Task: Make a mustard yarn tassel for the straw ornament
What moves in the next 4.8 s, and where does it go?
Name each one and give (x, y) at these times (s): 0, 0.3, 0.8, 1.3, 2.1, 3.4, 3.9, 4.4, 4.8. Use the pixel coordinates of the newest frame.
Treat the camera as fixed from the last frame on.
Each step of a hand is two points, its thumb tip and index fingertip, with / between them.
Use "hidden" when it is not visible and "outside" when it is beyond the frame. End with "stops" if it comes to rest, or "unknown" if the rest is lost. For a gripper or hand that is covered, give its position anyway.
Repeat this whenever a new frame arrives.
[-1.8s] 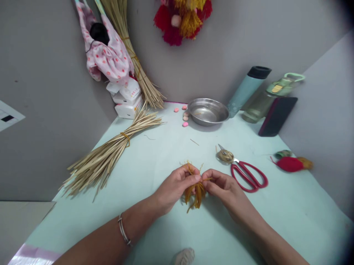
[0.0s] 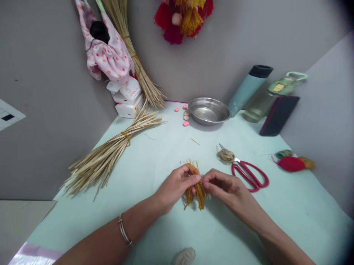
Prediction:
left hand: (203, 175)/(200, 178) (206, 182)/(202, 181) (198, 171)/(195, 173) (202, 176)/(199, 178) (205, 178)/(201, 180) (207, 181)/(202, 183) (202, 173)/(198, 176) (200, 173)/(197, 178) (199, 173)/(197, 180)
right hand: (203, 183)/(204, 190) (206, 177)/(207, 182) (207, 177)/(206, 176) (210, 172)/(207, 170) (206, 179)/(206, 182) (204, 180)/(207, 179) (201, 179)/(202, 179) (208, 179)/(201, 178) (211, 183)/(202, 183)

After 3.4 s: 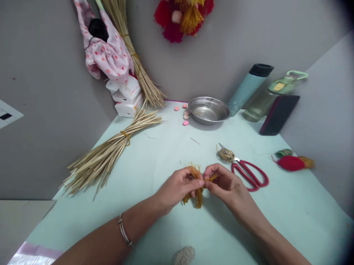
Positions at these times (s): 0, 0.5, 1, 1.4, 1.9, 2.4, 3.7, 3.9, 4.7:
mustard yarn bundle: (195, 186) (194, 186) (192, 187) (189, 187) (188, 186) (188, 185) (195, 189) stops
left hand: (207, 181)/(202, 182) (202, 172)/(198, 176) (200, 173)/(197, 177) (199, 172)/(196, 180) (198, 170)/(197, 178) (199, 170)/(196, 177) (204, 178)/(202, 180) (206, 178)/(202, 181) (204, 177)/(205, 181)
right hand: (204, 179)/(207, 178) (201, 179)/(202, 179) (207, 178)/(200, 178) (211, 182)/(201, 183) (211, 183)/(198, 179) (209, 184)/(198, 178) (206, 177)/(207, 180) stops

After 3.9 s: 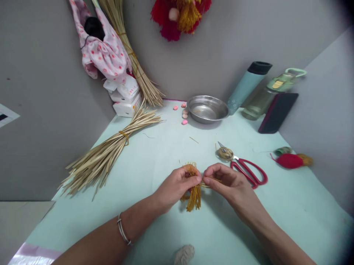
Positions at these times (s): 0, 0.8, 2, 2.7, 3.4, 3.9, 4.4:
mustard yarn bundle: (193, 188) (194, 188) (190, 184) (195, 190) (193, 185) (187, 180) (193, 188)
left hand: (204, 177)/(200, 180) (203, 175)/(203, 180) (198, 171)/(199, 176) (205, 180)/(207, 185) (201, 175)/(199, 173) (196, 169)/(194, 167) (206, 180)/(203, 178)
right hand: (204, 179)/(206, 178) (204, 178)/(205, 178) (209, 174)/(202, 173) (216, 165)/(210, 166) (206, 175)/(206, 178) (199, 186)/(201, 193) (203, 178)/(208, 191)

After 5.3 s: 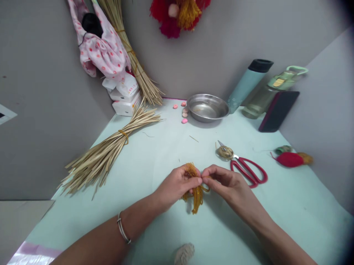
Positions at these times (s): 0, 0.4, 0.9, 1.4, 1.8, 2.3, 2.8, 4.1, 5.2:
left hand: (205, 179)/(200, 178) (203, 176)/(199, 179) (201, 174)/(198, 177) (200, 171)/(196, 174) (199, 171)/(196, 175) (199, 171)/(195, 175) (198, 172)/(195, 175) (206, 180)/(202, 181) (202, 174)/(206, 181)
right hand: (203, 177)/(203, 181) (203, 179)/(203, 183) (201, 181)/(202, 186) (207, 171)/(203, 174) (211, 179)/(197, 179) (210, 182)/(197, 179) (208, 178)/(200, 175) (208, 171)/(206, 173) (211, 170)/(210, 166)

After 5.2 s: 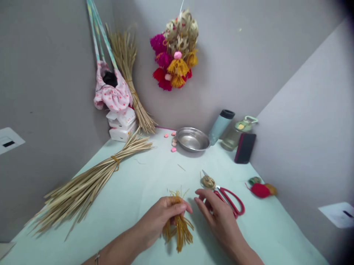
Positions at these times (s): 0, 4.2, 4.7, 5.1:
mustard yarn bundle: (179, 221) (178, 205) (178, 207) (179, 209)
left hand: (188, 203)/(192, 210) (187, 198)/(185, 205) stops
right hand: (197, 198)/(195, 194) (250, 155)/(252, 147) (262, 155)/(257, 155) unknown

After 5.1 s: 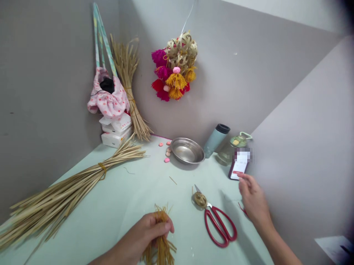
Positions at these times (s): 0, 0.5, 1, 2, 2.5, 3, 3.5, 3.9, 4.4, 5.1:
mustard yarn bundle: (161, 236) (162, 244) (160, 239) (160, 242) (160, 240) (162, 242) (160, 234) (158, 235) (168, 261) (164, 246)
left hand: (173, 223)/(172, 229) (174, 228)/(174, 234) (171, 223)/(171, 228) (171, 225)/(171, 229) (171, 224)/(170, 228) (175, 237)/(172, 232) (170, 223)/(169, 222) (169, 222)/(168, 222) (182, 256)/(180, 253) (176, 236)/(173, 236)

